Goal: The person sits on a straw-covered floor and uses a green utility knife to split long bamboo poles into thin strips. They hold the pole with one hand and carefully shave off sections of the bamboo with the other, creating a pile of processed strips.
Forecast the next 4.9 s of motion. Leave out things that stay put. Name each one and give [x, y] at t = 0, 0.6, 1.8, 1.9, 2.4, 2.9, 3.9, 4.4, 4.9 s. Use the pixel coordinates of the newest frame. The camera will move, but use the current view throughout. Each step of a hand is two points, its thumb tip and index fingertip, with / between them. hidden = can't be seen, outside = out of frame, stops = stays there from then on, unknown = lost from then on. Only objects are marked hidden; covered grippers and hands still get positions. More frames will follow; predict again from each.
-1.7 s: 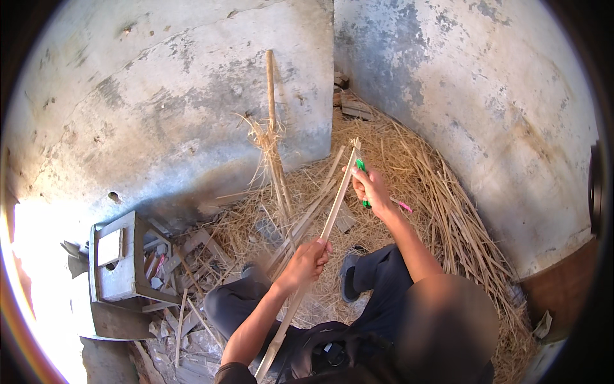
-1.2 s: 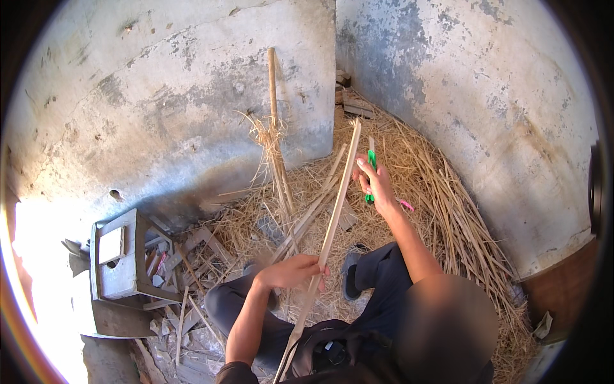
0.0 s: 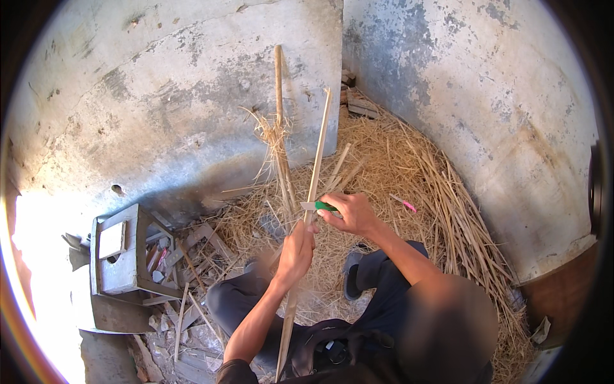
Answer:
long flat bamboo strip: [307, 221] [308, 220] [326, 231] [327, 231] [327, 225] [311, 227] [309, 227] [314, 229] [325, 235]
green utility knife: [325, 206] [328, 204] [368, 167] [369, 167] [351, 187] [336, 196] [331, 203] [341, 190] [369, 166]
left hand: [308, 227]/[314, 233] [310, 230]/[310, 234] [326, 244]/[321, 241] [331, 242]/[329, 238] [329, 230]/[336, 233] [318, 225]/[330, 224] [314, 230]/[319, 229] [317, 236]/[320, 236] [328, 245]/[328, 246]
right hand: [322, 212]/[324, 203] [324, 210]/[327, 201] [359, 167]/[361, 163] [361, 167]/[361, 164] [339, 189]/[343, 191] [328, 203]/[329, 198] [328, 208]/[330, 199] [336, 194]/[339, 188] [361, 167]/[364, 160]

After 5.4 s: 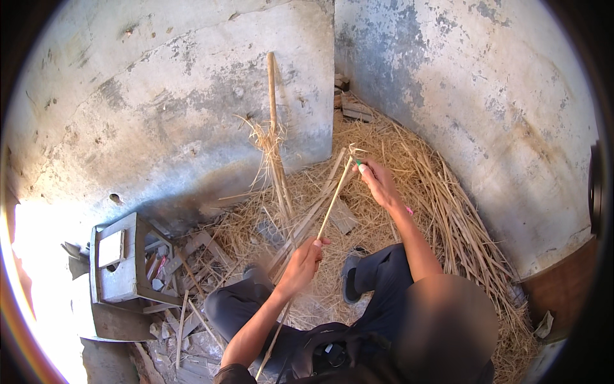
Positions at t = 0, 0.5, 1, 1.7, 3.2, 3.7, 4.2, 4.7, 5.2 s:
long flat bamboo strip: [319, 237] [304, 231] [301, 230] [314, 239] [302, 232] [301, 232] [315, 240] [312, 237] [302, 232]
green utility knife: [362, 165] [330, 203] [319, 215] [361, 169] [322, 212] [324, 208] [360, 169] [358, 173] [327, 207]
left hand: [318, 242]/[327, 244] [304, 234]/[312, 236] [299, 230]/[311, 240] [310, 239]/[318, 253] [303, 233]/[303, 248] [303, 233]/[304, 248] [316, 243]/[315, 257] [311, 238]/[316, 253] [299, 233]/[307, 248]
right hand: [359, 166]/[353, 169] [325, 208]/[327, 201] [315, 221]/[318, 213] [351, 169]/[353, 173] [317, 219]/[321, 211] [320, 212]/[323, 205] [354, 169]/[356, 171] [356, 169]/[349, 182] [323, 212]/[325, 205]

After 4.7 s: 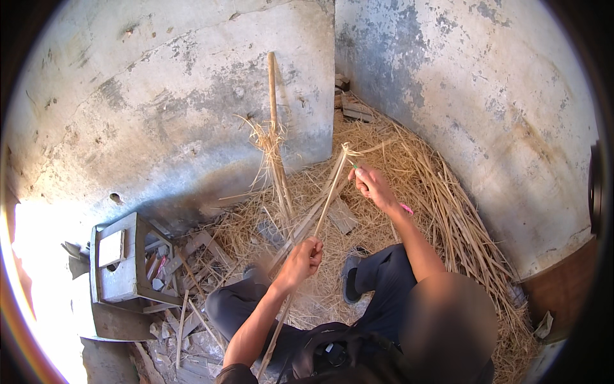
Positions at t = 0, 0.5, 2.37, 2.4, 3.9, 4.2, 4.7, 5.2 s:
long flat bamboo strip: [314, 237] [303, 232] [317, 241] [317, 241] [323, 241] [323, 241] [321, 246] [322, 247]
green utility knife: [360, 173] [329, 207] [359, 171] [358, 171] [362, 174] [362, 174] [379, 171] [379, 174]
left hand: [313, 237]/[317, 252] [301, 233]/[308, 247] [319, 248]/[316, 253] [319, 248]/[316, 254] [324, 249]/[316, 248] [325, 250]/[316, 250] [323, 255]/[320, 258] [320, 253]/[319, 262]
right hand: [358, 169]/[351, 182] [325, 212]/[327, 205] [350, 172]/[353, 170] [350, 172]/[354, 170] [352, 175]/[351, 166] [352, 173]/[350, 170] [366, 169]/[364, 178] [376, 163]/[376, 174]

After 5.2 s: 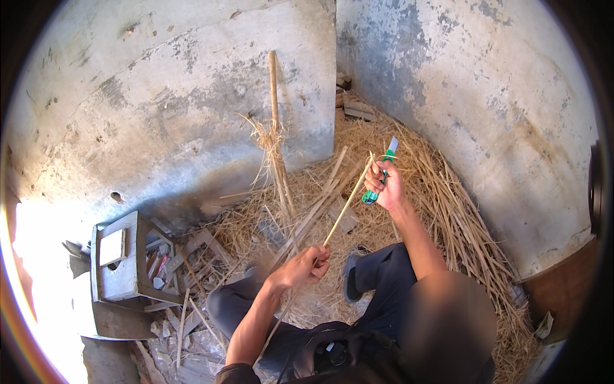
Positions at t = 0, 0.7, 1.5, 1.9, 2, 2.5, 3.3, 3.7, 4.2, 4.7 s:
long flat bamboo strip: [323, 246] [320, 240] [317, 243] [317, 243] [315, 250] [317, 253] [311, 258] [313, 259] [305, 260] [296, 255]
green utility knife: [381, 173] [365, 170] [357, 176] [356, 176] [354, 180] [354, 191] [358, 186] [356, 182] [346, 185] [319, 215]
left hand: [321, 251]/[320, 261] [321, 246]/[320, 250] [319, 253]/[315, 255] [323, 247]/[317, 237] [327, 245]/[317, 229] [324, 244]/[324, 223] [318, 239]/[325, 224] [326, 243]/[320, 223] [318, 236]/[315, 225] [305, 226]/[304, 223]
right hand: [378, 162]/[377, 172] [358, 170]/[361, 158] [355, 180]/[358, 171] [353, 178]/[356, 173] [350, 182]/[352, 178] [344, 197]/[352, 206] [348, 193]/[353, 190] [339, 186]/[334, 186] [339, 190]/[336, 186] [317, 221]/[318, 212]

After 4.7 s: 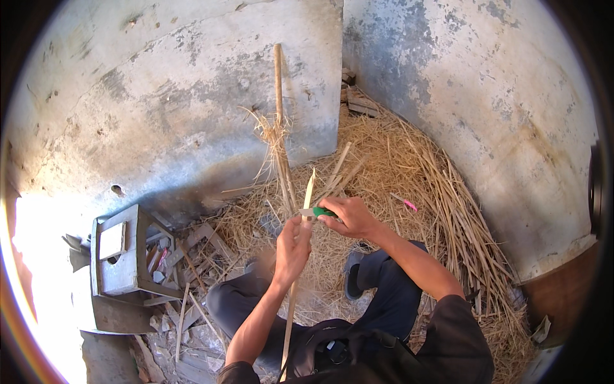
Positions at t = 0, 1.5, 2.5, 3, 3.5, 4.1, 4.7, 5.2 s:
long flat bamboo strip: [298, 252] [301, 255] [317, 251] [302, 235] [302, 233] [300, 231] [307, 232] [300, 229]
green utility knife: [323, 212] [339, 191] [353, 185] [336, 197] [328, 202] [323, 212] [347, 176] [332, 200]
left hand: [308, 223]/[307, 220] [309, 225]/[317, 232] [330, 254]/[331, 247] [311, 231]/[319, 235] [308, 230]/[303, 236] [306, 230]/[300, 232] [315, 237]/[308, 239] [304, 223]/[307, 230]
right hand: [321, 218]/[321, 209] [335, 192]/[335, 193] [335, 186]/[333, 193] [329, 202]/[330, 195] [322, 208]/[325, 199] [319, 218]/[321, 208] [341, 181]/[344, 180] [329, 206]/[329, 198]

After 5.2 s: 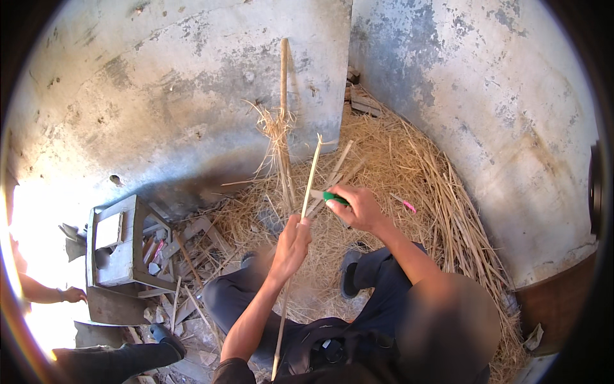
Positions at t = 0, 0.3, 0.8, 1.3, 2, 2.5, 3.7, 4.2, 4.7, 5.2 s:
long flat bamboo strip: [300, 226] [303, 226] [302, 226] [304, 226] [314, 229] [302, 226] [308, 229] [314, 232] stops
green utility knife: [334, 198] [325, 209] [325, 207] [332, 196] [356, 177] [326, 206] [343, 184] [355, 172] [361, 185] [359, 180]
left hand: [304, 220]/[307, 226] [308, 221]/[305, 228] [307, 222]/[304, 229] [308, 222]/[307, 235] [315, 226]/[314, 245] [303, 220]/[305, 239] [312, 236]/[310, 235] [318, 236]/[314, 241] [313, 227]/[316, 246] [316, 227]/[330, 239]
right hand: [331, 203]/[330, 195] [322, 216]/[322, 206] [321, 214]/[323, 204] [328, 200]/[331, 194] [352, 176]/[346, 180] [322, 212]/[324, 203] [336, 186]/[340, 182] [347, 172]/[353, 170] [353, 173]/[347, 183] [345, 178]/[342, 184]

